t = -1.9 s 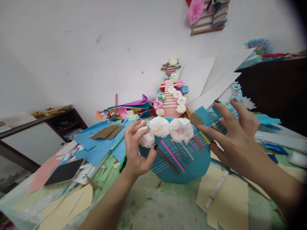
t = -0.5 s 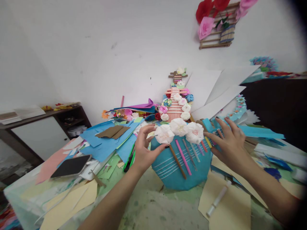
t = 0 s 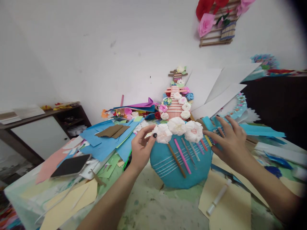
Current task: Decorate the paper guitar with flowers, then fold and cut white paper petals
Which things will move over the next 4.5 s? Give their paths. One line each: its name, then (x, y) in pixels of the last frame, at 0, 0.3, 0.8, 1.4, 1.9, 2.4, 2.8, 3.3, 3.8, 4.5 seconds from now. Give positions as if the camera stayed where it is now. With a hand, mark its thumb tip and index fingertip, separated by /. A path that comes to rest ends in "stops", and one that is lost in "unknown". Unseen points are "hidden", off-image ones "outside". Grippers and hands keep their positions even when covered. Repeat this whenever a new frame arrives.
blue paper guitar with white flowers: (182, 155) (182, 156) (182, 155) (183, 155) (182, 155) (182, 155) (185, 156) (178, 130) (179, 124) (147, 111)
gold-handled scissors: hidden hidden hidden hidden hidden hidden hidden (199, 161) (199, 161) (194, 147)
left hand: (156, 135)/(155, 127) (152, 131)/(154, 127) (157, 136)/(158, 129) (162, 142)/(157, 126) (165, 144)/(162, 126) (162, 142)/(154, 121) (159, 149)/(163, 146) (157, 140)/(157, 138) (165, 146)/(163, 142) (147, 131)/(145, 128)
right hand: (213, 141)/(204, 133) (213, 141)/(204, 133) (213, 141)/(204, 133) (213, 141)/(205, 133) (212, 141)/(204, 133) (212, 141)/(204, 133) (216, 144)/(205, 135) (218, 136)/(223, 118) (200, 142)/(196, 142) (196, 158)/(190, 159)

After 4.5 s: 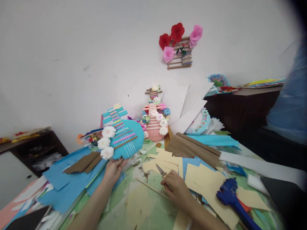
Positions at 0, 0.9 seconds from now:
blue paper guitar with white flowers: (122, 136) (134, 120)
gold-handled scissors: (163, 174) (162, 168)
left hand: (123, 159)/(120, 156) (134, 139)/(132, 135)
right hand: (169, 184)/(162, 187) (168, 180)/(159, 179)

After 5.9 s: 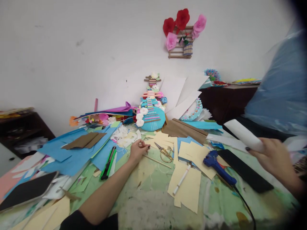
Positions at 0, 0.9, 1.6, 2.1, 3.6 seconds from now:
white paper roll: hidden (157, 164) (157, 163) (157, 164) (131, 139)
gold-handled scissors: (165, 152) (165, 152) (165, 152) (164, 151) (195, 125)
left hand: (151, 146)/(144, 146) (157, 159)/(152, 153) (157, 156)/(154, 155) (154, 168)/(157, 156) (130, 145)/(129, 139)

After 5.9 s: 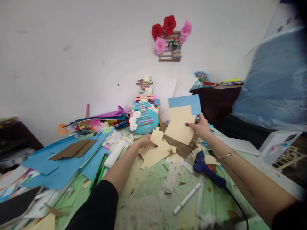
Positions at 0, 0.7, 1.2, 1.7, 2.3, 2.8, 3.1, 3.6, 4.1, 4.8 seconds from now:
small blue paper sheet: (186, 103) (148, 127) (148, 128) (143, 135) (161, 130) (165, 129) (152, 140) (152, 149) (144, 163) (149, 152)
cream paper sheets: (181, 125) (146, 148) (145, 150) (143, 157) (144, 153) (144, 155) (140, 160) (138, 164) (142, 149) (151, 137)
long cream paper offcut: hidden (104, 130) (101, 140) (122, 140) (115, 139) (119, 141) (121, 141) (120, 141) (119, 141) (145, 133)
right hand: (186, 124)/(191, 117) (152, 146)/(157, 136) (152, 148)/(156, 139) (155, 143)/(159, 135) (161, 142)/(164, 142) (166, 143)/(168, 142) (162, 151)/(163, 152) (166, 148)/(166, 153) (149, 158)/(151, 143) (153, 149)/(154, 143)

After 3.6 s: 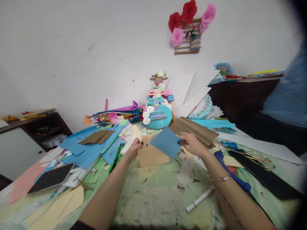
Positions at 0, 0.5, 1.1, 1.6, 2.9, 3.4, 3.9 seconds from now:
small blue paper sheet: (166, 142) (159, 155) (163, 145) (161, 145) hidden (83, 141) (83, 141)
cream paper sheets: (152, 155) (156, 142) (166, 131) (164, 131) hidden (86, 146) (86, 146)
long cream paper offcut: (136, 132) (136, 132) (160, 126) (183, 149) hidden hidden (92, 136)
left hand: (145, 143)/(148, 140) (144, 134)/(152, 139) (156, 145)/(154, 165) (159, 144)/(154, 152) unknown
right hand: (181, 144)/(180, 148) (163, 151)/(165, 137) (167, 143)/(168, 137) (168, 143)/(167, 137) (177, 149)/(180, 145) (184, 143)/(181, 140) (181, 136)/(179, 136)

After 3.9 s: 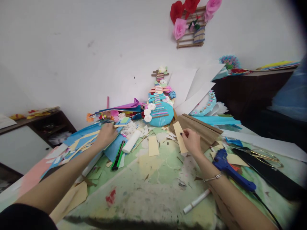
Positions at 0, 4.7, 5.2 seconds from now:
long cream paper offcut: (94, 134) (102, 128) (102, 128)
brown crepe paper: (201, 130) (179, 101) hidden
left hand: (118, 133)/(116, 132) (116, 143)/(118, 146) (121, 146)/(121, 145)
right hand: (182, 134)/(181, 134) (187, 113)/(190, 103) unknown

